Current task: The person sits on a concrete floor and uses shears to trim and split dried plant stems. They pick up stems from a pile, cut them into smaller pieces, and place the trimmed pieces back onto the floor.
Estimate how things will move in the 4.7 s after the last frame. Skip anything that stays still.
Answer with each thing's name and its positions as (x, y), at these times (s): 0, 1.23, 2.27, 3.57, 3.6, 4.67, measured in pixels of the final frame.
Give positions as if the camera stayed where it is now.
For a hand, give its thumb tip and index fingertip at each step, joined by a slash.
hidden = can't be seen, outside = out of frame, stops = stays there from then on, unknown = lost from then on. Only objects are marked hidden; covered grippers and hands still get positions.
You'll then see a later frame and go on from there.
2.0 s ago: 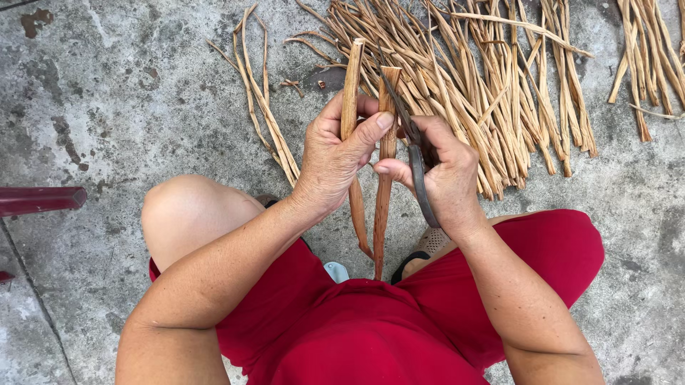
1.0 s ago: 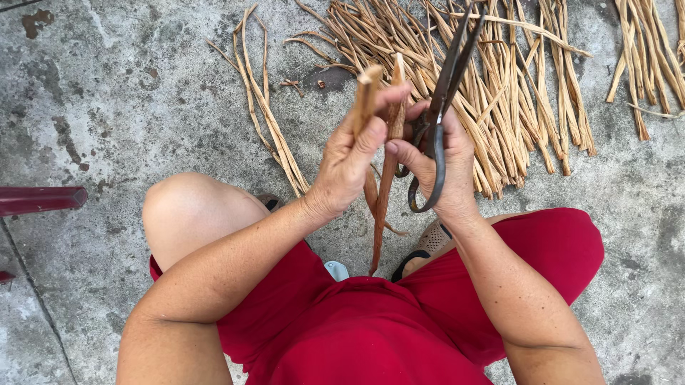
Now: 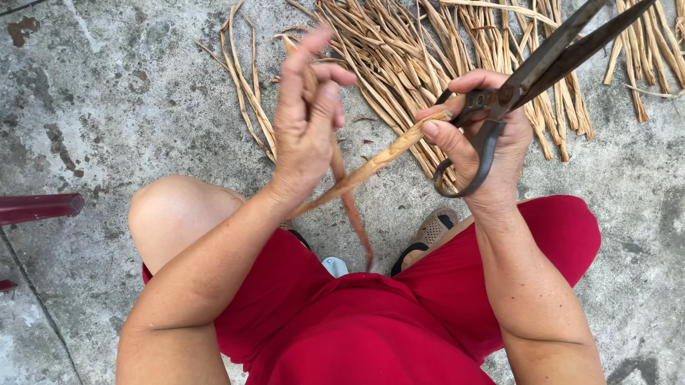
large dark metal shears: (501, 102) (393, 118) (477, 93) (610, 140) (612, 141) (416, 124)
pair of dried plant stems: (355, 169) (356, 151) (300, 68) hidden hidden hidden
left hand: (334, 84)/(320, 42) (362, 96)/(365, 99) (305, 59)/(303, 71) (388, 119)/(374, 117) (386, 117)/(372, 117) (375, 114)/(370, 96)
right hand: (425, 123)/(458, 86) (358, 167)/(393, 100) (442, 95)/(448, 85) (586, 169)/(594, 139) (588, 171)/(595, 141) (414, 154)/(436, 124)

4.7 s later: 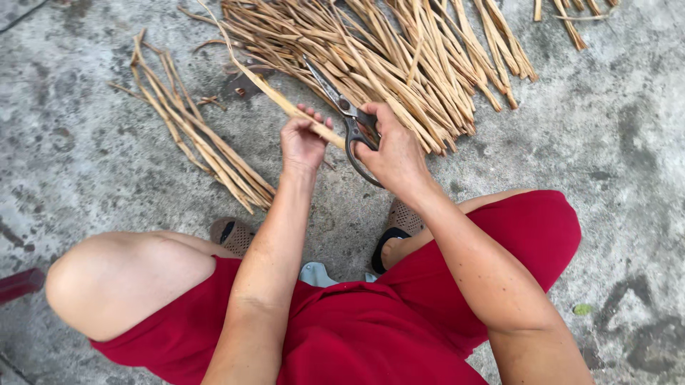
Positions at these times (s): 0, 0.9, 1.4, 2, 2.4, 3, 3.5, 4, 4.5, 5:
large dark metal shears: (349, 113) (332, 159) (368, 110) (371, 107) (360, 107) (332, 116) (329, 101) (281, 195) (295, 217) (386, 78)
pair of dried plant stems: (300, 115) (246, 126) (213, 80) (221, 103) (255, 126) (251, 113) (317, 146) (255, 146) (204, 128) (275, 124)
left hand: (310, 111)/(302, 94) (129, 13)/outside (225, 83)/(232, 77) (236, 110)/(243, 103) (261, 141)/(265, 133) (265, 132)/(277, 120) (316, 215)/(319, 182) (233, 89)/(254, 89) (121, 48)/(147, 23) (293, 132)/(289, 103)
right hand: (356, 144)/(369, 109) (331, 170)/(333, 145) (354, 163)/(369, 95) (360, 146)/(358, 103) (356, 152)/(349, 104) (335, 127)/(324, 125) (310, 144)/(309, 119) (280, 216)/(270, 187) (304, 238)/(288, 211) (338, 120)/(356, 80)

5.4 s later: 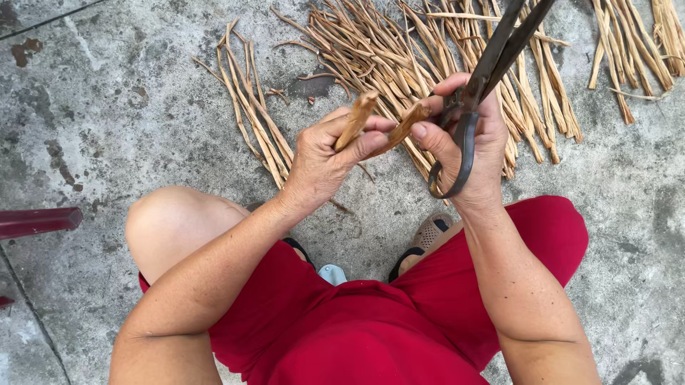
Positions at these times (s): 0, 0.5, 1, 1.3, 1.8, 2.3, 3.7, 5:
large dark metal shears: (469, 101) (406, 131) (394, 130) (393, 132) (413, 120) (413, 106) (446, 104) (444, 110)
pair of dried plant stems: (369, 139) (342, 137) (342, 140) (347, 139) (348, 141) (351, 138) (368, 159) (370, 152)
left hand: (381, 142)/(389, 127) (361, 111)/(362, 101) (360, 113)/(363, 108) (361, 111)/(363, 106) (362, 112)/(366, 106) (366, 115)/(367, 102) (379, 143)/(382, 135) (373, 136)/(371, 125)
right hand: (413, 126)/(442, 89) (370, 162)/(399, 100) (358, 166)/(387, 109) (361, 165)/(382, 115) (371, 143)/(390, 117) (377, 129)/(395, 102) (396, 133)/(417, 95) (393, 133)/(412, 98)

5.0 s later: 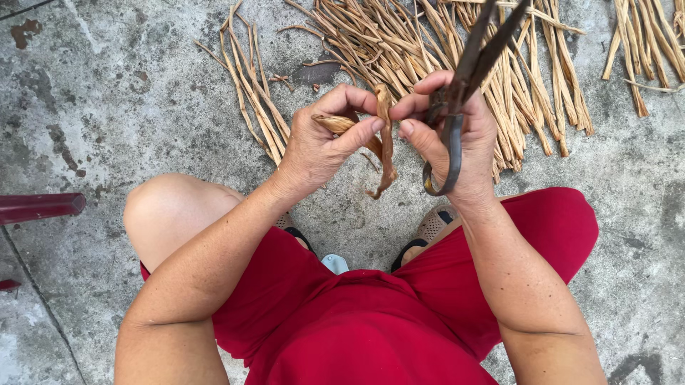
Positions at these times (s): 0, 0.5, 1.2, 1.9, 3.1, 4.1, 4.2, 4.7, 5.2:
large dark metal shears: (455, 98) (446, 103) (442, 98) (445, 123) (433, 120) (398, 123) (397, 124) (416, 112) (480, 103)
pair of dried plant stems: (377, 141) (381, 145) (377, 143) (377, 150) (372, 158) (367, 151) (366, 150) (343, 133) (286, 61)
left hand: (380, 125)/(378, 113) (379, 130)/(383, 121) (381, 128)/(373, 119) (381, 134)/(375, 127) (381, 130)/(378, 117) (362, 109)/(360, 108) (360, 106)/(360, 105) (327, 81)/(326, 87) (261, 59)/(272, 58)
right hand: (400, 122)/(421, 86) (391, 128)/(420, 89) (392, 121)/(419, 85) (400, 126)/(429, 101) (389, 125)/(417, 102) (361, 165)/(391, 104) (360, 164)/(391, 109) (381, 127)/(397, 114) (446, 104)/(452, 103)

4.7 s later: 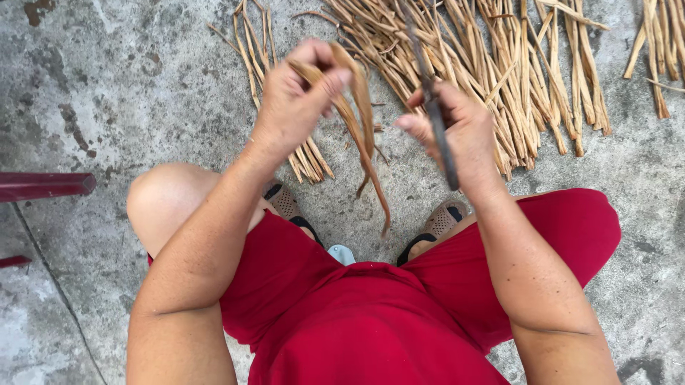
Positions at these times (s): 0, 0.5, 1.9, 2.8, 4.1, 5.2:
large dark metal shears: (432, 104) (500, 97) (646, 140) (432, 117) (434, 105) (450, 95)
pair of dried plant stems: (356, 123) (301, 47) hidden hidden hidden hidden
pair of dried plant stems: hidden hidden (393, 126) (401, 87) (360, 70) (371, 93)
left hand: (343, 68)/(342, 75) (275, 44)/(287, 43) (400, 110)/(392, 113) (411, 73)/(417, 67) (361, 87)/(375, 77) (363, 110)/(381, 102)
right hand: (396, 118)/(413, 106) (464, 96)/(471, 96) (604, 165)/(599, 149) (405, 134)/(424, 112) (405, 147)/(434, 91) (420, 129)/(431, 100)

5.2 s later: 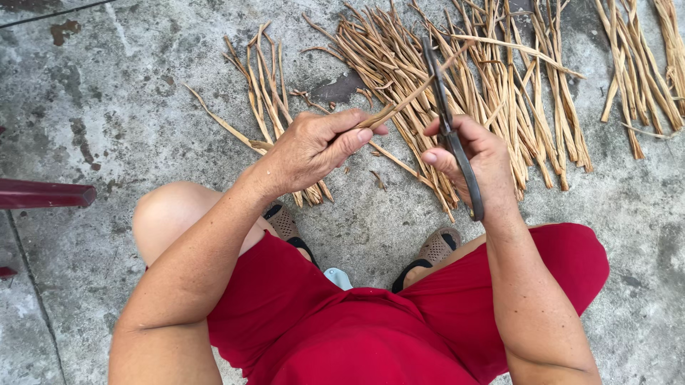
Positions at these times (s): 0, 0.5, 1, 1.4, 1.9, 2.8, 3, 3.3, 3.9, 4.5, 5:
large dark metal shears: (447, 126) (399, 132) (458, 118) (386, 174) (457, 119) (476, 121) (436, 141) (417, 136) (383, 145) (303, 106) (373, 97)
pair of dried plant stems: (377, 120) (381, 161) (419, 110) (348, 130) (344, 117) (384, 157) (377, 146) (372, 149) (332, 152) (303, 81) (337, 62)
left hand: (370, 134)/(385, 129) (458, 213)/(463, 195) (389, 59)/(371, 60) (320, 26)/(348, 21) (357, 94)/(363, 83) (410, 140)/(410, 129) (398, 125)/(397, 118) (394, 120)/(391, 114) (349, 122)/(344, 121) (310, 59)/(307, 64) (330, 36)/(332, 36)
right hand: (420, 155)/(430, 130) (401, 148)/(389, 150) (423, 149)/(431, 124) (367, 194)/(365, 176) (417, 136)/(436, 110) (427, 149)/(457, 108) (395, 166)/(426, 112) (379, 172)/(416, 115) (354, 162)/(376, 134) (290, 126)/(313, 84) (349, 107)/(371, 74)

